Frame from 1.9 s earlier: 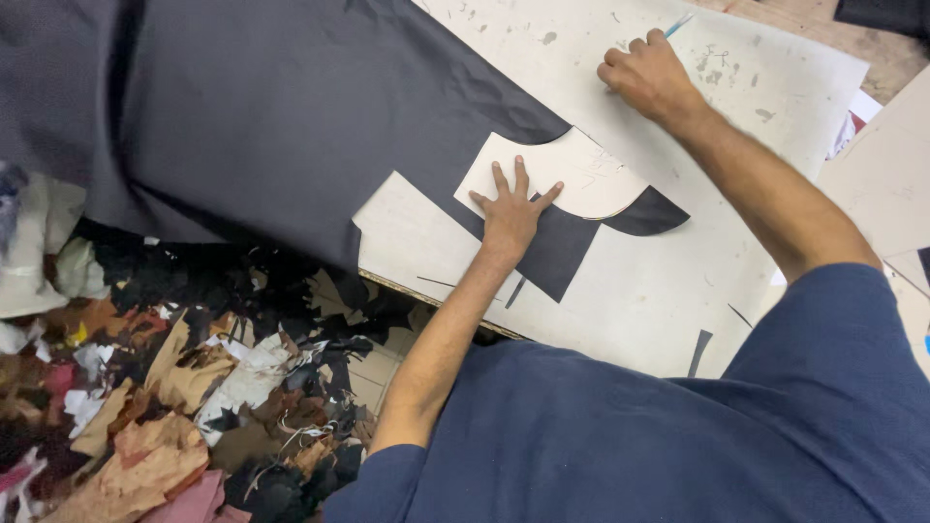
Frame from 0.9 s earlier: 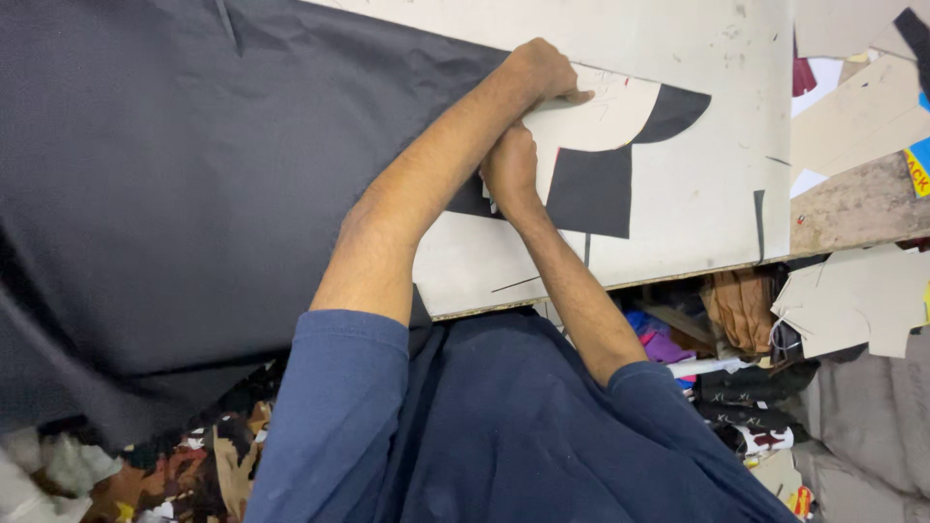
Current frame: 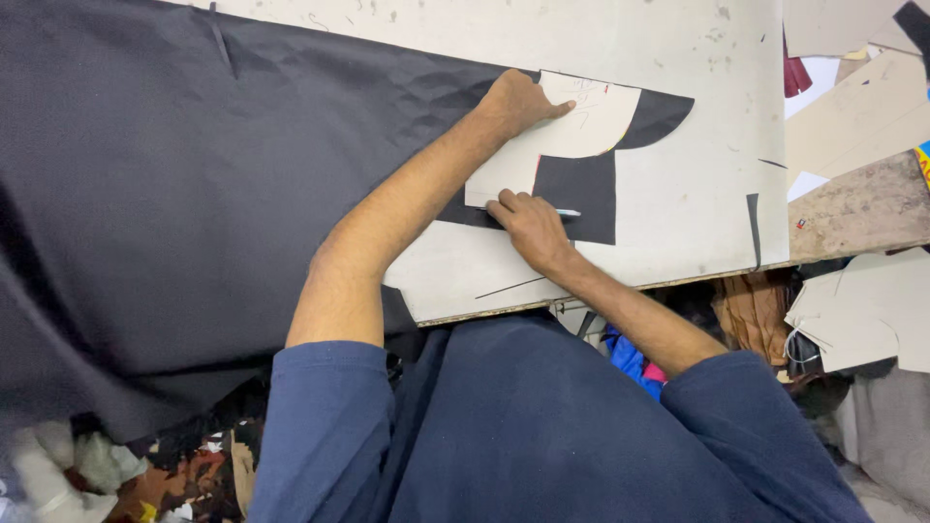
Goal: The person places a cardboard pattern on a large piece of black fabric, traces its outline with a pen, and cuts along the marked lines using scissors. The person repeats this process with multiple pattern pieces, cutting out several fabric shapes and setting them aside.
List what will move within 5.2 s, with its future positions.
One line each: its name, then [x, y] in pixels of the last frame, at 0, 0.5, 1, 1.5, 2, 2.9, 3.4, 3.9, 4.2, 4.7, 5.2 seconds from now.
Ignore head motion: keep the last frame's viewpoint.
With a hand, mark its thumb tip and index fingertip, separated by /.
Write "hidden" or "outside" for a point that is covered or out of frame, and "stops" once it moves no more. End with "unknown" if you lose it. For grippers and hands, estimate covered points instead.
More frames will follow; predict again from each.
teal craft knife: [557, 212] [554, 199] [559, 196] [535, 234] [641, 194] [625, 162] [684, 88] [671, 8] [725, 22] [689, 174] [742, 132]
square black fabric offcut: hidden hidden hidden hidden [564, 203] [564, 203] [564, 203] [564, 203] [564, 203] [600, 210] hidden
left hand: [528, 104]/[576, 101] [496, 117]/[554, 95] [498, 194]/[544, 111] [505, 192]/[549, 106] [507, 195]/[581, 122] [524, 188]/[565, 123] [528, 193]/[566, 127] [526, 190]/[567, 126] [527, 186]/[564, 122] [521, 181]/[564, 73] [558, 112]/[604, 39]
right hand: [511, 218]/[497, 207] [560, 202]/[553, 189] [536, 176]/[537, 163] [530, 192]/[533, 182] [577, 182]/[573, 173] [549, 172]/[544, 159] [619, 145]/[602, 143] [638, 89]/[624, 90] [654, 69]/[652, 64] [634, 210]/[635, 210] [675, 132]/[676, 108]

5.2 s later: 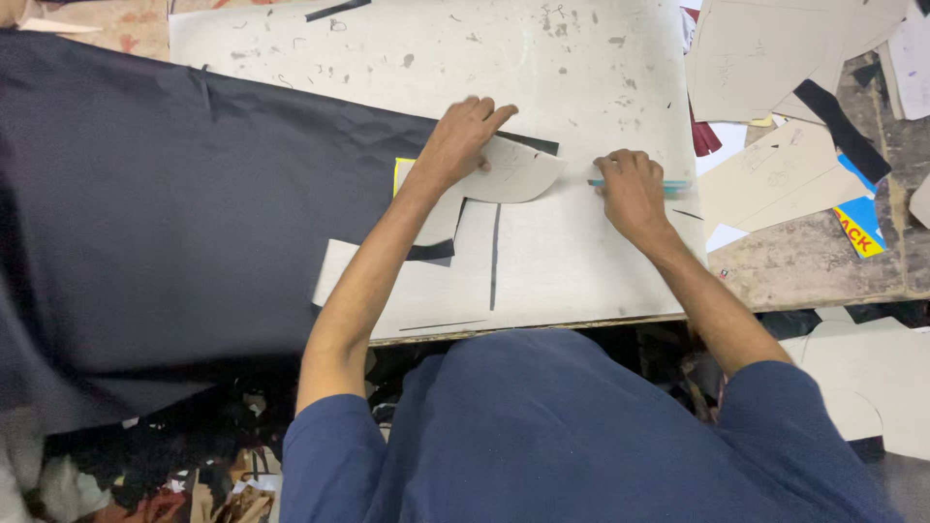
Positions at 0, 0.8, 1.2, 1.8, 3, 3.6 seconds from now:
small beige cardboard pattern with yellow printed back: [482, 174] [333, 104] [329, 110] [328, 111] [588, 226] [775, 144]
pattern-shaped black fabric piece: [526, 144] [536, 95] outside outside outside outside
left hand: [488, 163]/[518, 103] [329, 148]/[305, 137] [332, 159]/[315, 150] [333, 158]/[319, 149] [467, 277]/[477, 267] [218, 351]/[249, 333]
right hand: [601, 187]/[599, 165] [555, 61]/[547, 39] outside outside [638, 250]/[645, 242] [571, 249]/[565, 237]

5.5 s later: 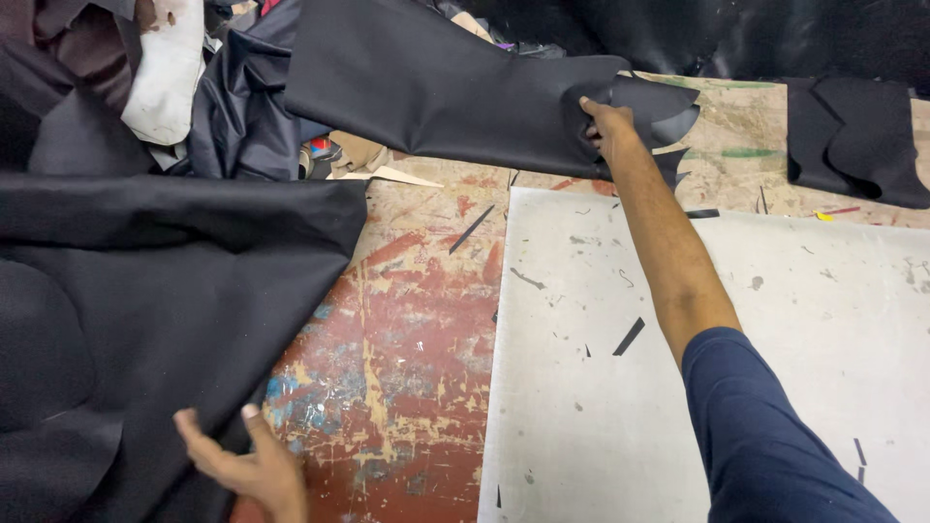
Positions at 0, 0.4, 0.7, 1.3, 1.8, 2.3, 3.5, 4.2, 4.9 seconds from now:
black fabric sheet with notched edge: [480, 99] [466, 79] [644, 163] [701, 391] [718, 427] [669, 423] outside [746, 405] [853, 379]
short black fabric strip: [760, 505] [760, 505] [760, 505] [760, 505] [760, 505] [760, 505] [760, 505] [750, 505] [741, 504]
left hand: [247, 401]/[181, 406] [469, 312]/[456, 279] [431, 326]/[480, 290] [590, 390]/[541, 344] [557, 483]/[556, 452] [496, 495]/[460, 466] [762, 297]/[713, 225] [592, 461]/[558, 429] [797, 396]/[780, 359]
right hand: [567, 93]/[576, 107] [580, 62]/[599, 77] [921, 331]/[909, 319] outside outside outside outside outside outside/[725, 517]

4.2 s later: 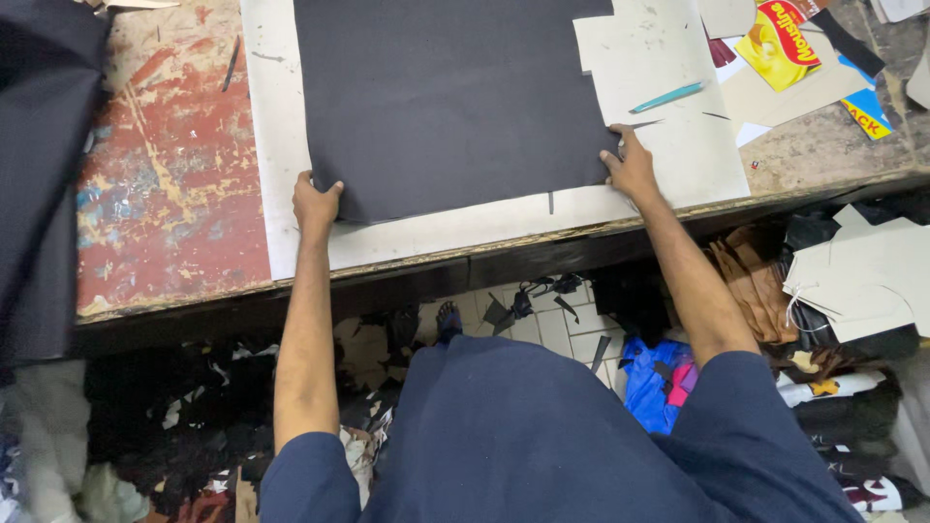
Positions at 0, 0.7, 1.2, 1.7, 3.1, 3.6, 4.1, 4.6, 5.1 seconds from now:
black fabric sheet with notched edge: [450, 94] [475, 21] [448, 79] [453, 99] [453, 117] [457, 93] [448, 83] [468, 30] [468, 30]
left hand: [342, 170]/[313, 157] [374, 7]/outside [332, 196]/[310, 178] [326, 198]/[312, 207] [330, 222]/[318, 227] [327, 220]/[314, 202] [374, 188]/[362, 167] [426, 50]/[404, 14] outside
right hand: [604, 140]/[615, 107] [477, 212]/[473, 195] [613, 169]/[629, 163] [613, 166]/[625, 164] [632, 178]/[644, 181] [563, 196]/[567, 168] [530, 206]/[537, 172] [503, 224]/[509, 194] [567, 224]/[592, 188]

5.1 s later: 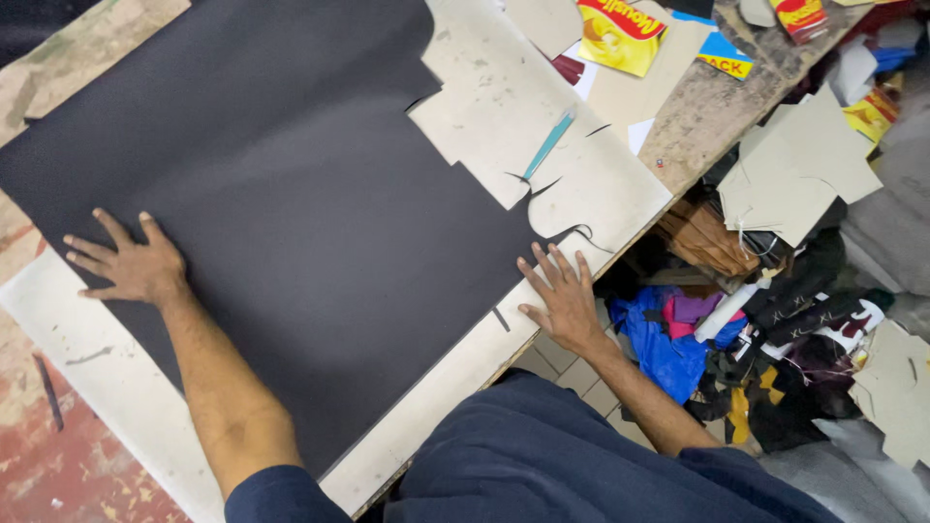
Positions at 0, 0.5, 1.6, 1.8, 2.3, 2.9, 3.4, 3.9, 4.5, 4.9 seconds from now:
long yellow Mousline cardboard pattern: [799, 17] [799, 17] [646, 28] [614, 30] [383, 328] [343, 362] [337, 361] [338, 358] [333, 364] [338, 349]
left hand: [143, 203]/[83, 201] [330, 255]/[275, 245] [659, 226]/[619, 202] [623, 170]/[540, 171] [337, 397]/[287, 439] [267, 471]/[243, 484] [270, 479]/[266, 488] [271, 475]/[267, 485] [272, 484]/[255, 466] [310, 466]/[273, 465]
right hand: [518, 308]/[521, 261] [551, 287]/[550, 252] [737, 22]/outside [660, 161]/[643, 160] [528, 244]/[499, 254] [512, 254]/[484, 266] [522, 256]/[510, 238] [516, 252]/[509, 239] [520, 249]/[513, 230] [524, 250]/[517, 228]

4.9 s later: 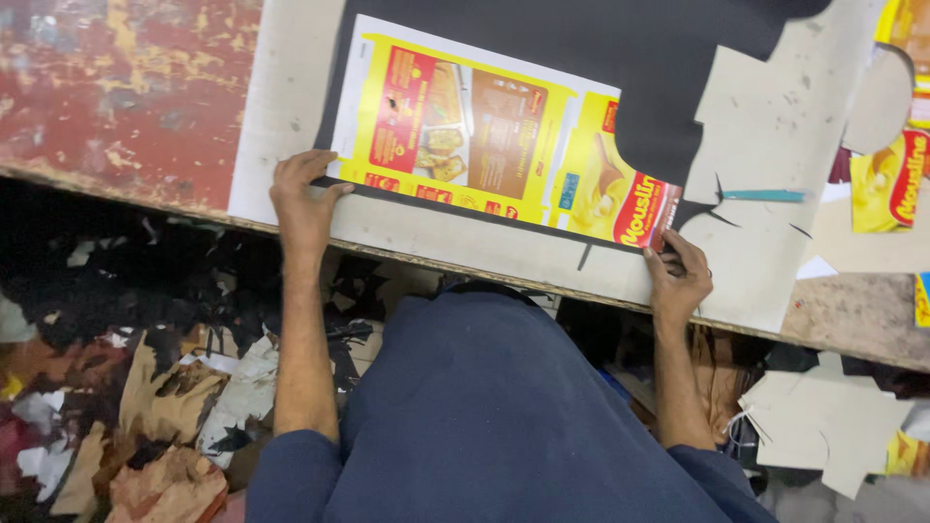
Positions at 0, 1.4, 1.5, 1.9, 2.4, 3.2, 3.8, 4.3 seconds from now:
left hand: [348, 191]/[333, 156] [333, 190]/[325, 165] [333, 191]/[324, 166] [335, 189]/[326, 165] [418, 215]/[392, 167] [340, 189]/[338, 171] [332, 179]/[325, 161] [345, 176]/[324, 148]
right hand: [646, 252]/[666, 232] [659, 252]/[664, 240] [661, 253]/[665, 238] [665, 254]/[669, 239] [665, 235]/[685, 219] [651, 236]/[678, 220] [643, 249]/[664, 221] [644, 240]/[660, 215]

